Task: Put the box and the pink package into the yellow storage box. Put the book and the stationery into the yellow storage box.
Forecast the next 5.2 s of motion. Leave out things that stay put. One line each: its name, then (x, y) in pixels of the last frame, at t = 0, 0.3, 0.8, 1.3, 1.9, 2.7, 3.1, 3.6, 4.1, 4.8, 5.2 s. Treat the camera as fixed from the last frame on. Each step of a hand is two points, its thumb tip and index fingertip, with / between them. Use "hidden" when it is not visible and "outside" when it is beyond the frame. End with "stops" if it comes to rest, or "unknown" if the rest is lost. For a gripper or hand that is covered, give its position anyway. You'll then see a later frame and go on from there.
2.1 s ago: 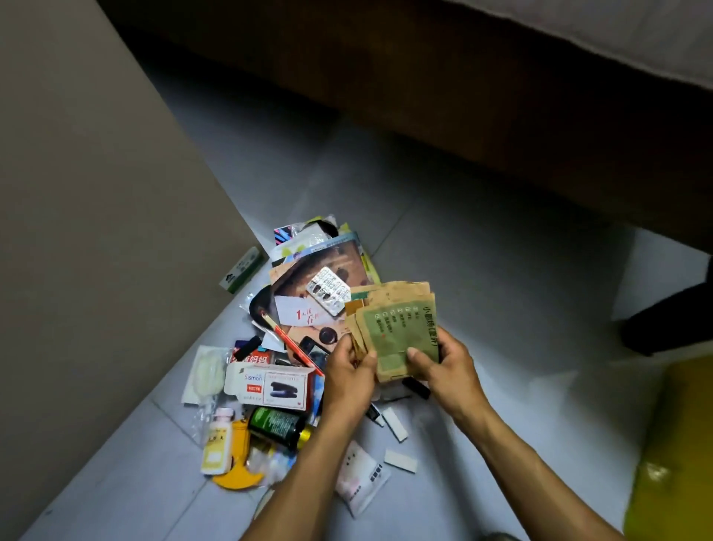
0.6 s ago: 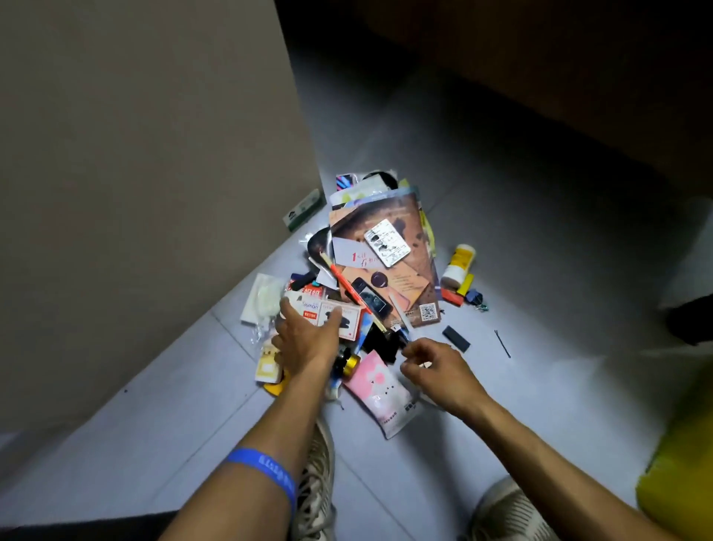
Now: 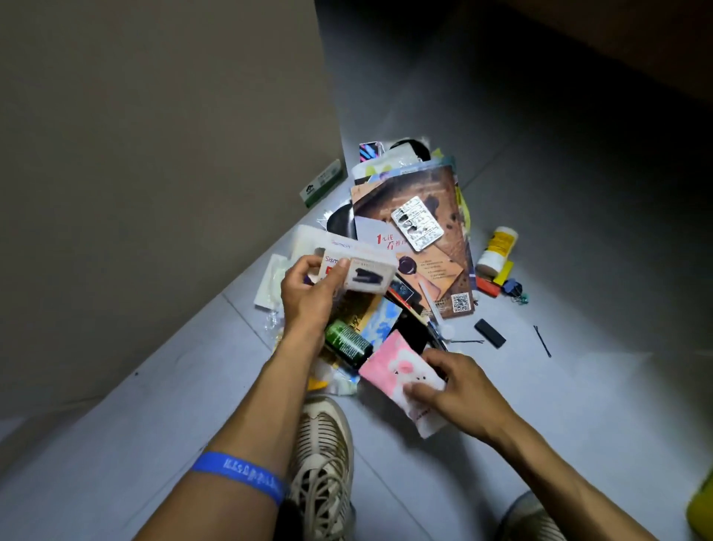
white stapler box: (359, 268) (317, 280) (385, 252) outside outside outside outside outside outside outside hidden
pink tissue package: (403, 379) (337, 366) (442, 360) outside outside outside outside outside outside outside hidden
dark bottle with green label: (348, 341) (340, 333) hidden hidden outside hidden hidden hidden hidden hidden hidden
small book with landscape cover: (373, 316) (373, 316) (373, 316) (373, 316) (373, 316) (375, 326) (381, 335) (349, 321) (338, 328) (509, 322) outside
red wrapped pencil: (408, 306) (408, 306) (408, 306) (408, 306) (408, 306) (378, 281) (410, 276) (407, 297) (395, 329) outside hidden
black sunglasses: (414, 331) (414, 331) (414, 331) (414, 331) (414, 331) (414, 331) (414, 331) (414, 331) (411, 337) (680, 337) outside
left hand: (345, 262)/(336, 265) (318, 271)/(307, 276) (423, 276)/(372, 207) outside outside (365, 332)/(348, 306) (373, 324)/(364, 312) (333, 309)/(301, 287) (321, 316)/(305, 290) (489, 315)/(480, 273) outside
right hand: (407, 388)/(421, 387) (342, 368)/(353, 345) (445, 368)/(457, 323) outside outside (406, 315)/(406, 291) (435, 303)/(429, 297) (416, 325)/(428, 321) (411, 341)/(418, 334) (699, 408)/outside outside

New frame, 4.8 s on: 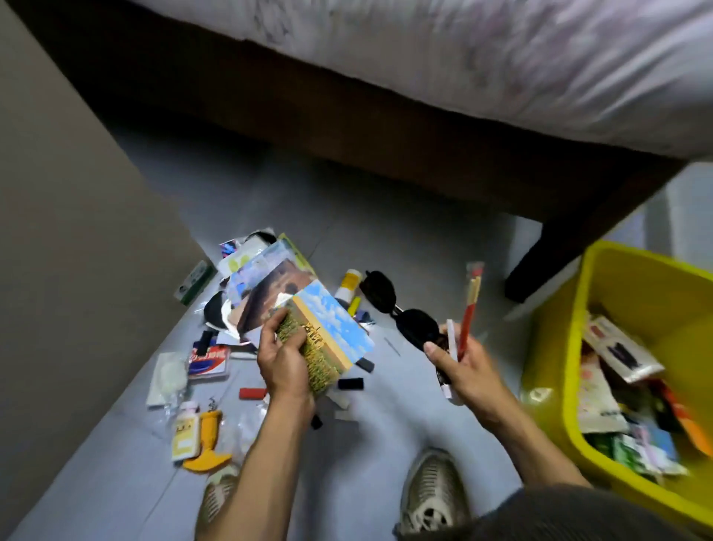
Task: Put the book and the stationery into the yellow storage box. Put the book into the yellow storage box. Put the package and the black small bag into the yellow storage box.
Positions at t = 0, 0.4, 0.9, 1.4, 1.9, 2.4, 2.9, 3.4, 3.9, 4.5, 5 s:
small book with landscape cover: (321, 337) (665, 373) hidden hidden hidden hidden hidden hidden hidden hidden hidden
red wrapped pencil: (469, 310) outside hidden hidden hidden hidden hidden hidden hidden hidden hidden
black sunglasses: (399, 310) (676, 338) (645, 348) hidden hidden hidden hidden hidden hidden hidden hidden
brown-covered magazines: (267, 299) (267, 299) (267, 299) (304, 332) (293, 342) (356, 294) (612, 346) (638, 389) stops
silver blister pack: (281, 299) (281, 299) (281, 299) (281, 299) (297, 342) (291, 360) (284, 379) stops
stack of white and black plastic packages: (243, 257) (243, 257) (243, 257) (243, 257) (243, 257) (243, 257) (243, 257) (243, 257) (243, 257) (255, 281) (266, 284)
left hand: (306, 337)/(290, 311) (595, 344)/(596, 298) (520, 319)/(501, 290) (294, 350)/(280, 337) (276, 368)/(267, 357) (304, 321)/(285, 315) (595, 356)/(606, 338) (508, 329)/(488, 277) (276, 312)/(250, 287) (254, 288)/(224, 287) (279, 305)/(255, 291)
right hand: (423, 346)/(435, 351) (682, 378)/(702, 374) (552, 352)/(570, 318) (346, 332)/(347, 318) (311, 327)/(318, 318) (372, 305)/(374, 308) outside (562, 354)/(586, 314) (317, 317)/(315, 288) (274, 293)/(288, 258) (289, 311)/(298, 273)

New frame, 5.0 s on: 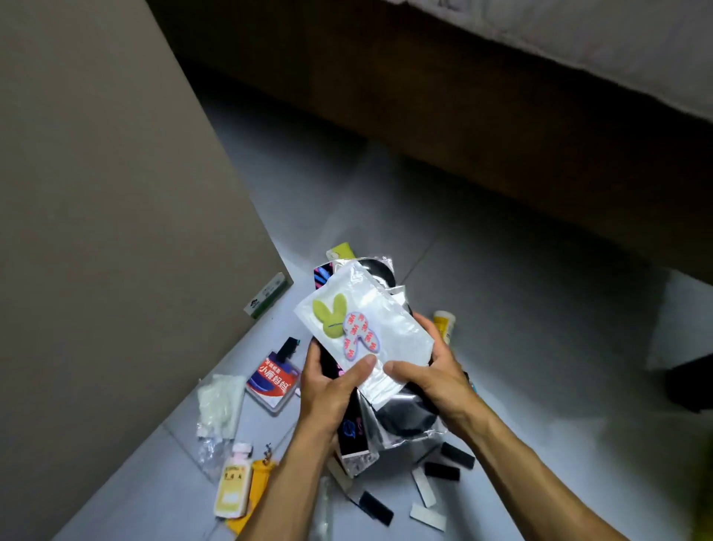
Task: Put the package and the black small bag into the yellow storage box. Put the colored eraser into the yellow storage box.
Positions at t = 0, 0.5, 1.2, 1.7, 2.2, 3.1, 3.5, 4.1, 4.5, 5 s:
stack of white and black plastic packages: (365, 337) outside outside outside outside hidden hidden hidden hidden hidden
bunch of black, white and green erasers: (437, 480) (437, 480) (437, 480) (437, 480) (437, 480) (432, 478) (429, 478) (417, 486) (424, 465) (430, 460)
bunch of red, blue and black erasers: (315, 450) (315, 450) (315, 450) (315, 450) (315, 450) hidden hidden (324, 452) (334, 465) (362, 508)
left hand: (375, 364)/(345, 335) outside outside outside outside (345, 450)/(325, 424) (338, 441)/(325, 426) (335, 448)/(325, 437) (345, 463)/(326, 450) (350, 487)/(360, 489)
right hand: (386, 374)/(402, 320) outside outside outside outside (448, 485)/(435, 451) (456, 455)/(446, 448) (415, 520)/(416, 492) (423, 473)/(423, 453) (416, 443)/(405, 433)

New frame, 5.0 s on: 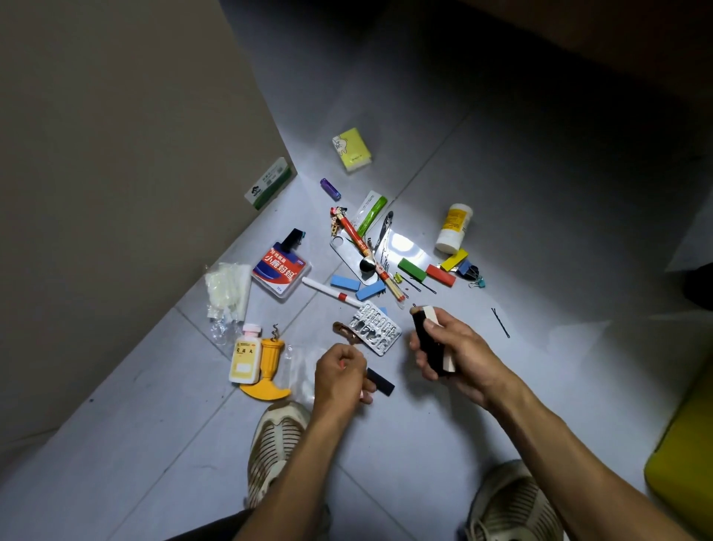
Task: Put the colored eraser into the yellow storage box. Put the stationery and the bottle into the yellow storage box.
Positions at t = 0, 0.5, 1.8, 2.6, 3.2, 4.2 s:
bunch of black, white and green erasers: (433, 340) (446, 293) (416, 284) (371, 323) (529, 293) outside
bunch of red, blue and black erasers: (365, 379) (385, 367) (353, 274) (336, 303) (460, 288) outside
left hand: (355, 362)/(364, 364) (392, 362)/(381, 358) (354, 274)/(360, 264) (339, 282)/(326, 263) (466, 250)/(470, 243) outside
right hand: (421, 323)/(411, 316) (423, 286)/(428, 284) (402, 270)/(403, 275) (371, 322)/(370, 309) (521, 260)/(499, 267) outside

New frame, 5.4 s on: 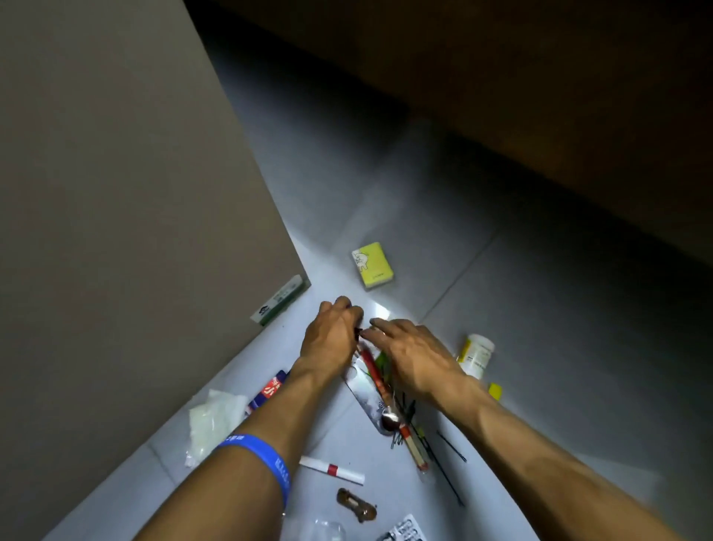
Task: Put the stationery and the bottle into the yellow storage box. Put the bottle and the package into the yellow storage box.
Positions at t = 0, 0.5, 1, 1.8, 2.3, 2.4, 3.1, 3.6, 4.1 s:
small purple lighter: hidden (327, 310) (328, 348) (330, 409) (361, 411) (362, 414) (519, 478) hidden hidden
green and white sachet: (383, 364) (378, 278) (450, 318) (449, 394) (436, 407) (437, 409) outside hidden hidden
yellow tissue pack: (372, 264) (370, 264) (441, 324) (445, 442) (434, 454) (437, 458) outside hidden hidden
white pill bottle with yellow label: (475, 357) (475, 357) (458, 374) (431, 403) (404, 424) (404, 425) outside hidden outside
red wrapped pencil with metal utensils: (388, 402) (388, 402) (388, 402) (388, 402) (381, 431) (382, 432) outside hidden hidden
left hand: (350, 332)/(359, 324) (327, 306)/(337, 316) (367, 338)/(352, 324) (342, 420)/(352, 411) (386, 408)/(387, 424) (384, 408)/(385, 430) (613, 510)/outside unknown
right hand: (388, 361)/(364, 332) (377, 291)/(378, 260) (428, 327)/(445, 318) (416, 422)/(429, 407) (403, 432)/(401, 427) (402, 433)/(397, 428) outside unknown

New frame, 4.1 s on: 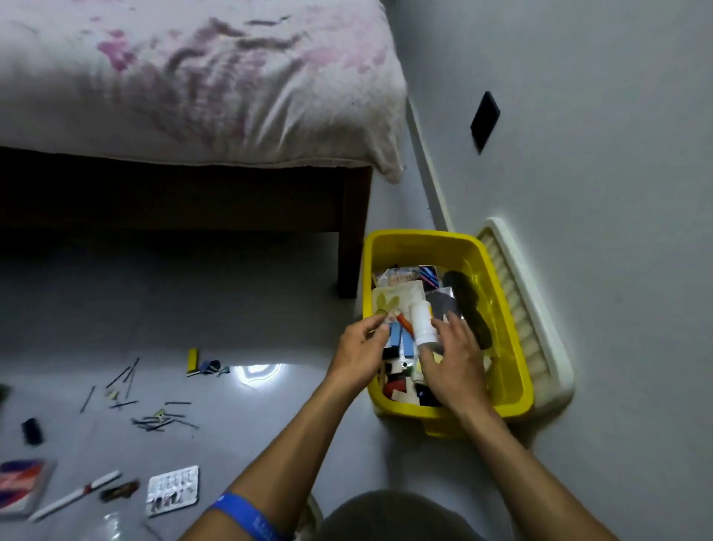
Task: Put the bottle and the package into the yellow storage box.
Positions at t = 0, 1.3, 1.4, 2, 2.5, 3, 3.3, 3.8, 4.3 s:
silver blister pack: (173, 491) (143, 487) (126, 484) hidden hidden hidden hidden hidden hidden
white and yellow lotion bottle: hidden outside outside (2, 479) outside (22, 508) (40, 476) hidden hidden
orange corkscrew: hidden outside outside (41, 490) (32, 496) (66, 508) (80, 481) (359, 305) (408, 284)
red and blue floss box: (19, 486) (19, 486) (19, 486) (39, 469) (29, 471) (66, 477) (89, 447) (370, 278) hidden
white pen with red band: (76, 495) (76, 495) (76, 495) (74, 502) (91, 481) (152, 529) (159, 434) (420, 268) (457, 277)
clear plastic pouch: outside outside outside outside (109, 526) outside (182, 502) (407, 336) (446, 331)
brown hair clip: (119, 491) (119, 491) (111, 497) (166, 531) (166, 531) (165, 485) (165, 456) (420, 349) hidden
left hand: (379, 320)/(385, 311) outside outside (31, 490)/outside (27, 484)/outside (66, 481)/(31, 495) (79, 449)/(55, 456) (382, 279)/(374, 282) (352, 314)/(350, 295)
right hand: (415, 346)/(421, 318) (135, 500)/(127, 487) (102, 496)/(101, 483) (99, 501)/(104, 489) (116, 497)/(126, 491) (171, 536)/(186, 516) (161, 462)/(172, 471) (401, 294)/(397, 299) (360, 304)/(370, 274)

